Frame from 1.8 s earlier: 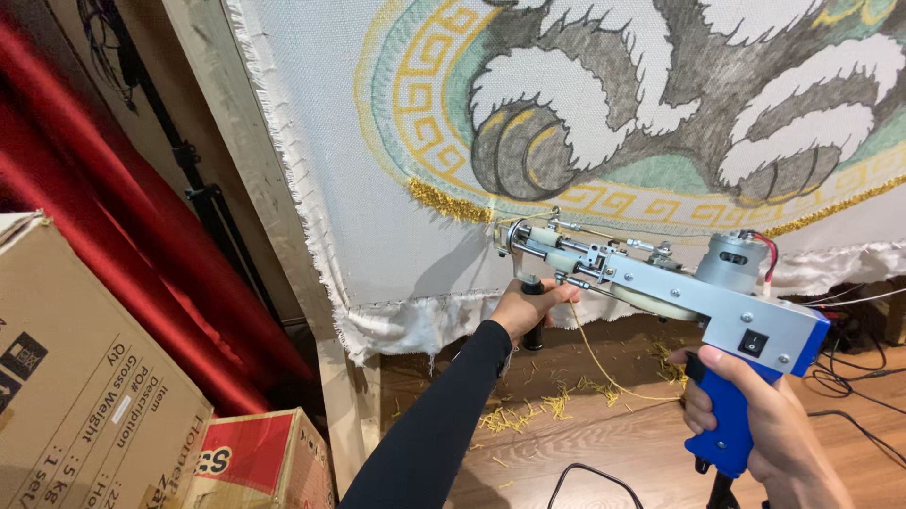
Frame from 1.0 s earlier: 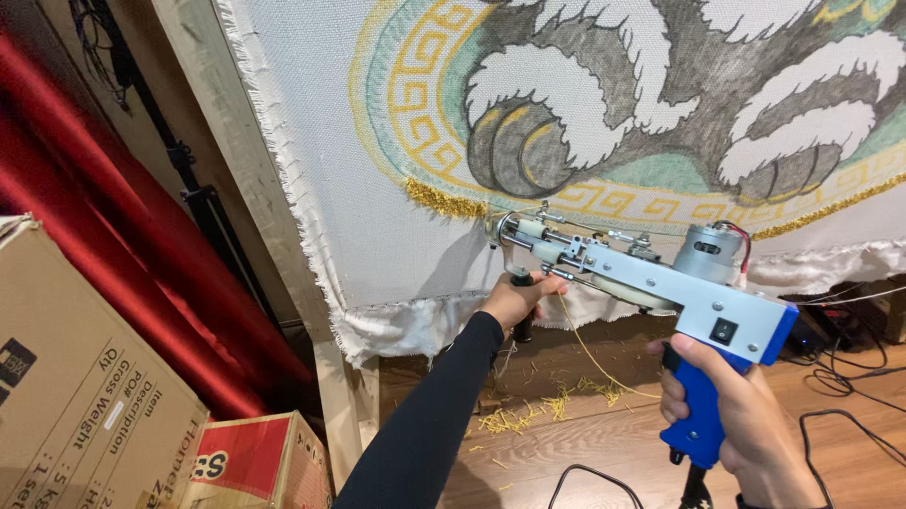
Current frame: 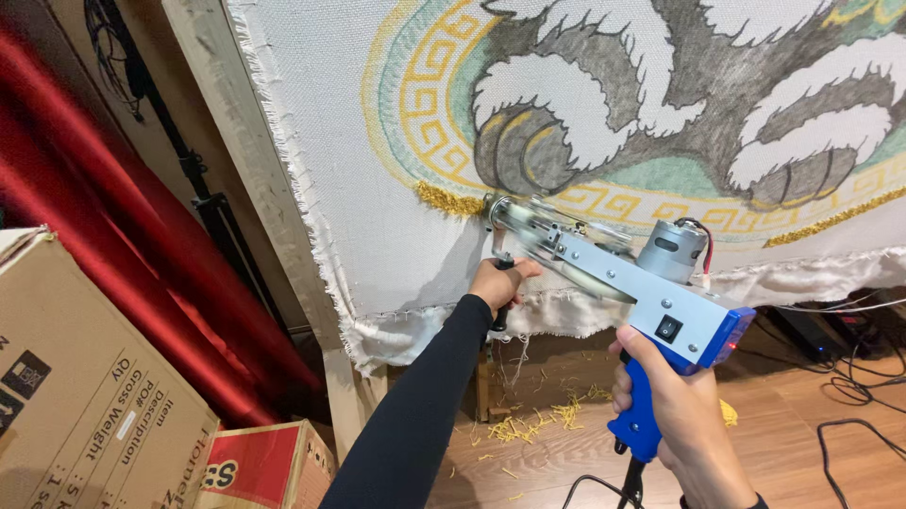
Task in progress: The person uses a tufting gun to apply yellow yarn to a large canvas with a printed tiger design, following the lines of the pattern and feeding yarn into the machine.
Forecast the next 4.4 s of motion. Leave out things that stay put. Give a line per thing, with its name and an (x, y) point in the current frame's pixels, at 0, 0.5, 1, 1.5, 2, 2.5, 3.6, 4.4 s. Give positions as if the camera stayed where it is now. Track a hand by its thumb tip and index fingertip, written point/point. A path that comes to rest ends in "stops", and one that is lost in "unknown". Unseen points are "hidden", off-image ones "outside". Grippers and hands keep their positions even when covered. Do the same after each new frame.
blue and silver tufting gun: (627, 286) (690, 303) (709, 310) (682, 311) (647, 297) (616, 289) (710, 316) (673, 315)
left hand: (536, 263)/(535, 267) (586, 280)/(579, 285) (593, 289)/(598, 289) (574, 298)/(579, 306) (555, 284)/(555, 294) (529, 269)/(524, 279) (587, 295)/(587, 303) (566, 303)/(568, 311)
right hand: (626, 335)/(621, 350) (713, 373)/(683, 373) (743, 377)/(700, 380) (704, 372)/(674, 380) (653, 356)/(641, 364) (608, 338)/(603, 356) (737, 387)/(697, 386) (696, 379)/(662, 385)

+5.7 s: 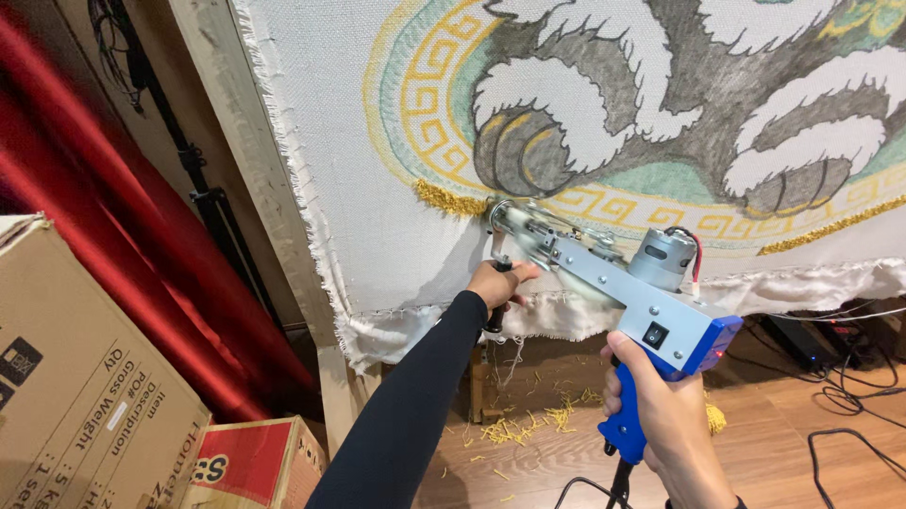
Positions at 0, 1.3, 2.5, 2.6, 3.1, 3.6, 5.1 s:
blue and silver tufting gun: (619, 288) (683, 327) (465, 402) (468, 405) (469, 400) (470, 404) (494, 367)
yellow yarn strand: (588, 388) (588, 388) hidden hidden hidden hidden (767, 447)
yellow yarn ball: (713, 418) hidden hidden hidden hidden hidden (666, 443)
left hand: (531, 265)/(531, 271) (541, 312)/(544, 309) (392, 349)/(393, 330) (395, 348)/(396, 327) (394, 354)/(394, 324) (399, 351)/(402, 328) (393, 337)/(390, 338)
right hand: (613, 339)/(610, 353) (737, 385)/(681, 397) (469, 236)/(471, 236) (471, 236)/(473, 236) (464, 243)/(467, 247) (474, 248)/(480, 253) outside

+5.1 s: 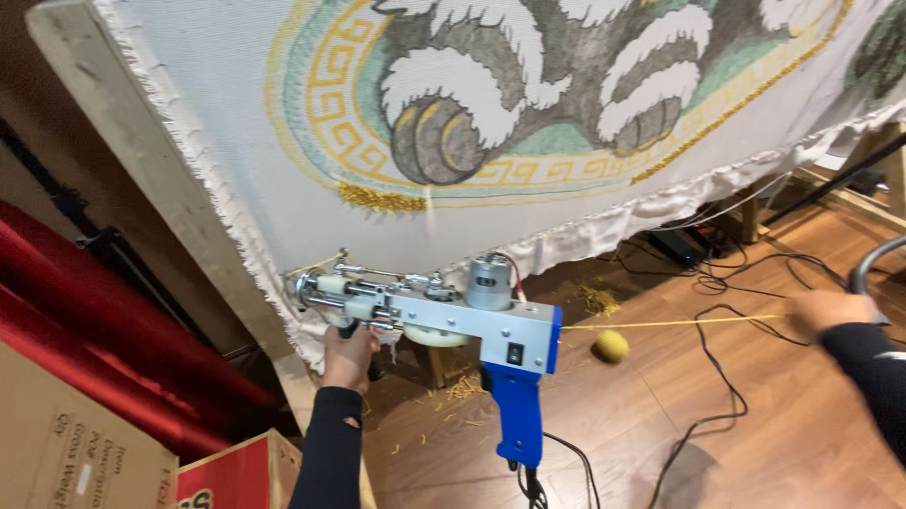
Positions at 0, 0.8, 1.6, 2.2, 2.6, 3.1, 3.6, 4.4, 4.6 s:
blue and silver tufting gun: (464, 324) (528, 306) (603, 249) (628, 268) (613, 258) (595, 252) (565, 253) (545, 233) (549, 234)
yellow yarn strand: (679, 322) (496, 311) stops
left hand: (366, 324)/(363, 327) (418, 318)/(416, 314) (478, 279)/(472, 280) (513, 263)/(503, 269) (505, 248)/(497, 256) (496, 244)/(487, 254) (480, 241)/(475, 250) (465, 235)/(458, 242) (467, 232)/(458, 238)
right hand: (811, 316)/(819, 321) (662, 212)/(650, 208) (645, 289)/(623, 309) (643, 306)/(629, 317) (625, 296)/(612, 305) (605, 287)/(596, 299) (566, 287)/(562, 295) (543, 269)/(541, 287) (547, 269)/(544, 285)

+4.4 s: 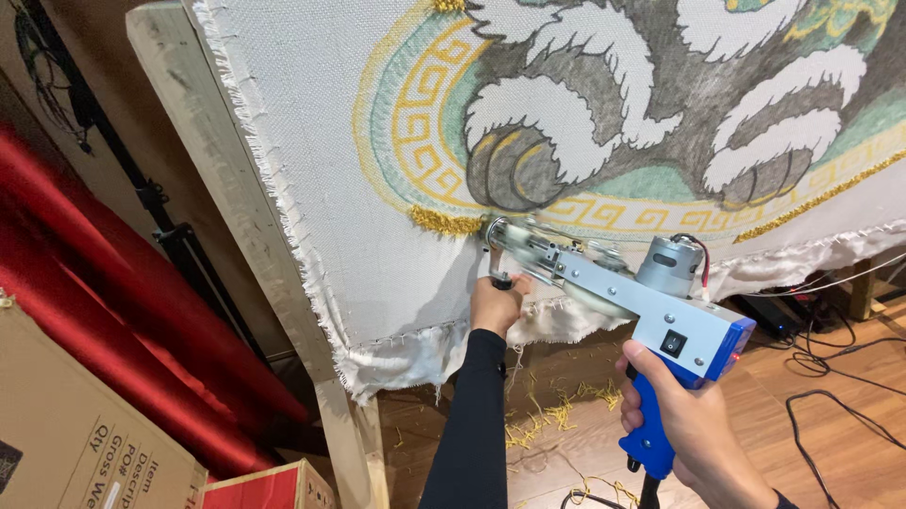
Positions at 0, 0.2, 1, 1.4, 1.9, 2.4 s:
blue and silver tufting gun: (630, 297) (635, 299) (730, 346) (709, 339) (695, 330) (661, 317)
left hand: (528, 280)/(518, 285) (530, 276)/(518, 280) (591, 311)/(586, 322) (582, 318)/(578, 328) (579, 313)/(569, 321) (558, 297)/(555, 300)
right hand: (631, 349)/(624, 369) (636, 349)/(627, 365) (756, 413)/(719, 412) (742, 406)/(706, 408) (723, 391)/(695, 396) (680, 373)/(657, 376)

